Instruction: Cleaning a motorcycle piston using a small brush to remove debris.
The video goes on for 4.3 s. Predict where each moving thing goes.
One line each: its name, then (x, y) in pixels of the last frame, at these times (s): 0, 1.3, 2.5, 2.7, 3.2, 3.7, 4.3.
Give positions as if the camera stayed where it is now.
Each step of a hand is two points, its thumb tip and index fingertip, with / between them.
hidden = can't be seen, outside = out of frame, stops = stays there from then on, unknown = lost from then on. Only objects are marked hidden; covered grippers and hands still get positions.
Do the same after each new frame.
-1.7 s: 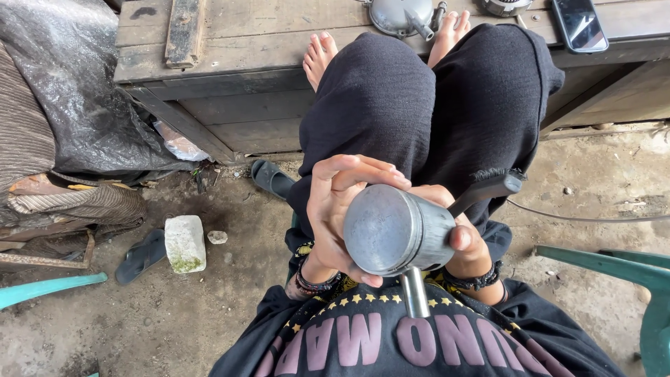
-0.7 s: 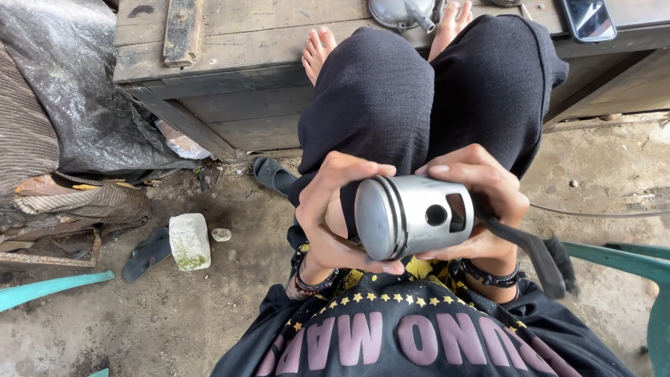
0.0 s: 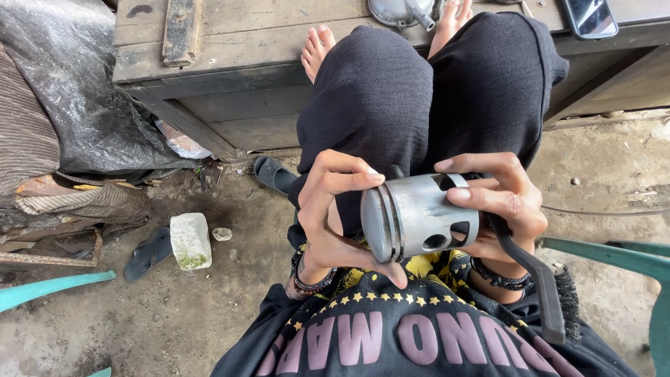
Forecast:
silver metal piston with pin: (420, 216) (450, 230) (437, 231) (438, 229) (437, 232) (445, 235) (449, 235)
small black brush: (537, 268) (577, 245) (573, 263) (580, 269) (582, 269) (556, 273) (566, 276)
left hand: (421, 283)/(396, 223) (427, 259)/(414, 222) (433, 292)/(404, 210) (428, 282)/(399, 201) (429, 267)/(398, 213) (423, 264)/(407, 233) (421, 263)/(411, 233)
right hand: (447, 233)/(456, 193) (505, 275)/(457, 181) (450, 278)/(464, 245) (455, 276)/(466, 252) (458, 270)/(476, 234) (455, 268)/(476, 188) (502, 302)/(484, 198)

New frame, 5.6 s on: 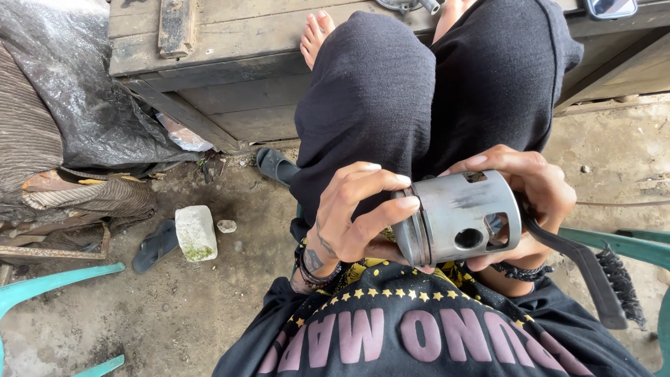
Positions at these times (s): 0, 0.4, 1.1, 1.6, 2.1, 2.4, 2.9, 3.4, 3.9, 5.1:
silver metal piston with pin: (456, 218) (455, 222) (434, 221) (444, 228) (443, 233) (440, 228) (447, 222) (451, 228) (442, 227) (443, 227)
small black brush: (578, 252) (575, 257) (555, 268) (572, 273) (574, 276) (572, 274) (582, 270) (587, 270) (578, 270) (578, 271)
left hand: (432, 258)/(410, 203) (428, 257)/(413, 198) (419, 285)/(397, 180) (427, 264)/(401, 185) (426, 297)/(403, 205) (424, 290)/(397, 189) (425, 271)/(398, 177) (427, 281)/(408, 196) (426, 282)/(396, 189) (426, 282)/(397, 184)
right hand: (463, 268)/(484, 161) (458, 267)/(481, 172) (514, 289)/(475, 241) (510, 296)/(495, 232) (519, 306)/(487, 256) (517, 286)/(492, 233) (503, 290)/(493, 231) (512, 302)/(508, 236) (507, 291)/(497, 234) (504, 290)/(490, 238)

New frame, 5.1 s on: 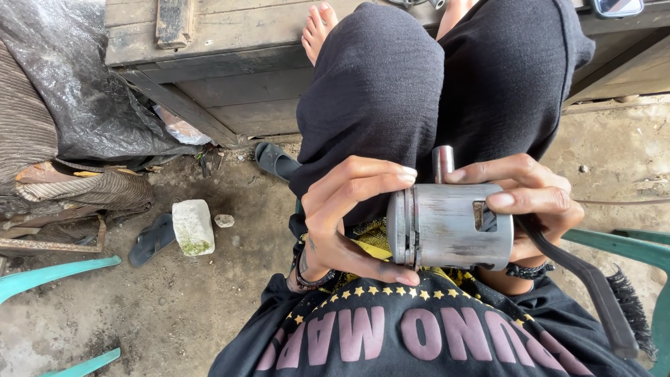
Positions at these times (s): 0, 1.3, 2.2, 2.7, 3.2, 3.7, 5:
silver metal piston with pin: (450, 225) (443, 223) (439, 218) (436, 219) (437, 224) (439, 222) (444, 209)
small black brush: (587, 272) (574, 271) (569, 268) (566, 272) (562, 273) (560, 272) (587, 264)
left hand: (432, 281)/(405, 180) (419, 267)/(409, 191) (412, 257)/(405, 193) (417, 262)/(404, 198) (421, 266)/(404, 214) (426, 268)/(407, 217) (430, 250)/(412, 195)
right hand: (510, 290)/(497, 237) (502, 287)/(495, 246) (480, 233)/(485, 237) (514, 288)/(480, 243) (518, 290)/(486, 240) (474, 245)/(469, 189) (481, 232)/(494, 182)

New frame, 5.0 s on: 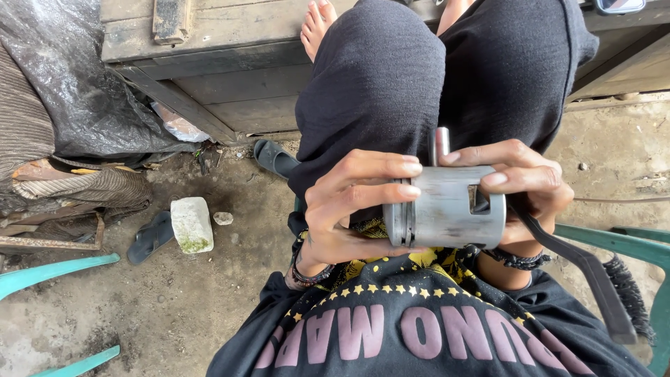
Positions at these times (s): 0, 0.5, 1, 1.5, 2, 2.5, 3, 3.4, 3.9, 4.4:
silver metal piston with pin: (444, 207) (438, 204) (413, 211) (419, 220) (403, 217) (385, 226) (385, 229) (387, 230) (393, 230) (396, 219)
small black brush: (587, 262) (569, 261) (491, 275) (481, 287) (451, 281) (425, 294) (425, 297) (428, 300) (434, 299) (435, 295)
left hand: (429, 248)/(411, 193) (431, 256)/(409, 193) (396, 251)/(372, 172) (420, 254)/(402, 220) (396, 238)/(358, 209) (381, 264)/(340, 221) (379, 286)/(340, 218) (386, 294)/(359, 231) (402, 304)/(362, 222) (421, 292)/(376, 190)
right hand: (480, 230)/(494, 180) (470, 225)/(479, 165) (428, 294)/(447, 178) (401, 263)/(427, 184) (386, 246)/(412, 179) (384, 253)/(394, 218) (385, 258)/(383, 229) (387, 262)/(389, 232) (395, 263)/(400, 223) (393, 238)/(398, 224)

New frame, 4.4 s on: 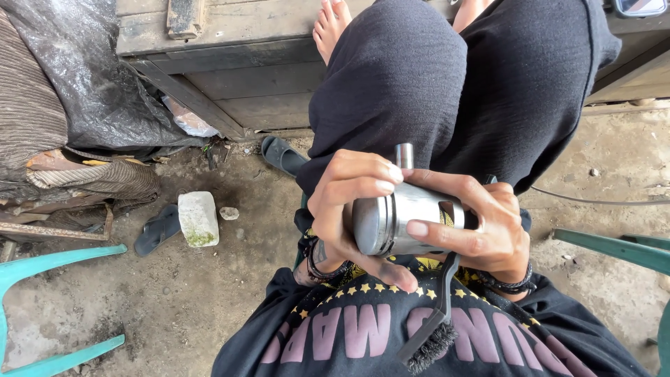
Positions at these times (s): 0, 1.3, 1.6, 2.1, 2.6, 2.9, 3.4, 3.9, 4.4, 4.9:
small black brush: (444, 296) (431, 285) (429, 285) (428, 281) (430, 279) (425, 280) (420, 281) (416, 280) (434, 280) (432, 280)
left hand: (431, 293)/(389, 188) (427, 258)/(377, 188) (420, 248)/(375, 212) (382, 213)/(357, 211) (339, 247)/(383, 189) (346, 254)/(382, 197) (355, 247)/(388, 200) (359, 233)/(386, 198) (366, 264)/(385, 185) (365, 240)/(400, 186)
right hand: (402, 238)/(408, 224) (398, 235)/(390, 208) (396, 236)/(388, 214) (393, 241)/(393, 189) (393, 240)/(400, 182) (396, 230)/(393, 182) (395, 229)/(387, 185) (392, 225)/(386, 179) (397, 235)/(385, 193) (394, 240)/(385, 195)

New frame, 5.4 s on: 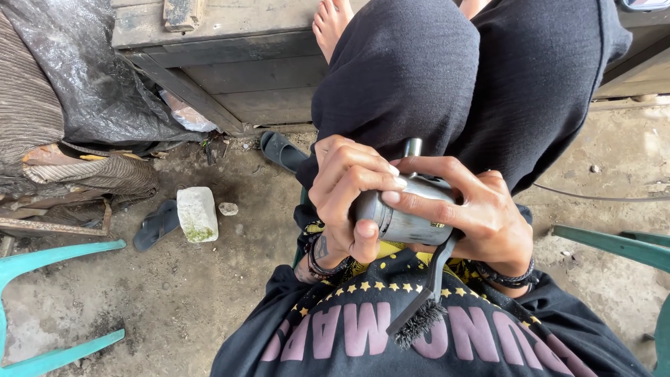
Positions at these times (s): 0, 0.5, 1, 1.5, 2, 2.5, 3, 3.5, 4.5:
small black brush: (433, 279) (442, 283) (544, 216) (461, 204) (455, 201) (439, 214) (448, 208) (457, 222) (455, 265)
left hand: (375, 224)/(400, 186) (362, 236)/(396, 188) (336, 259)/(399, 199) (374, 252)/(422, 190) (345, 268)/(419, 195) (348, 274)/(421, 196) (351, 273)/(424, 194) (346, 267)/(421, 193) (289, 254)/(389, 184)
right hand: (403, 233)/(391, 196) (394, 257)/(391, 199) (479, 209)/(546, 101) (473, 197)/(460, 177) (449, 198)/(464, 174) (440, 212)/(453, 187) (449, 211)/(459, 187) (448, 227)/(471, 201) (401, 283)/(434, 179)

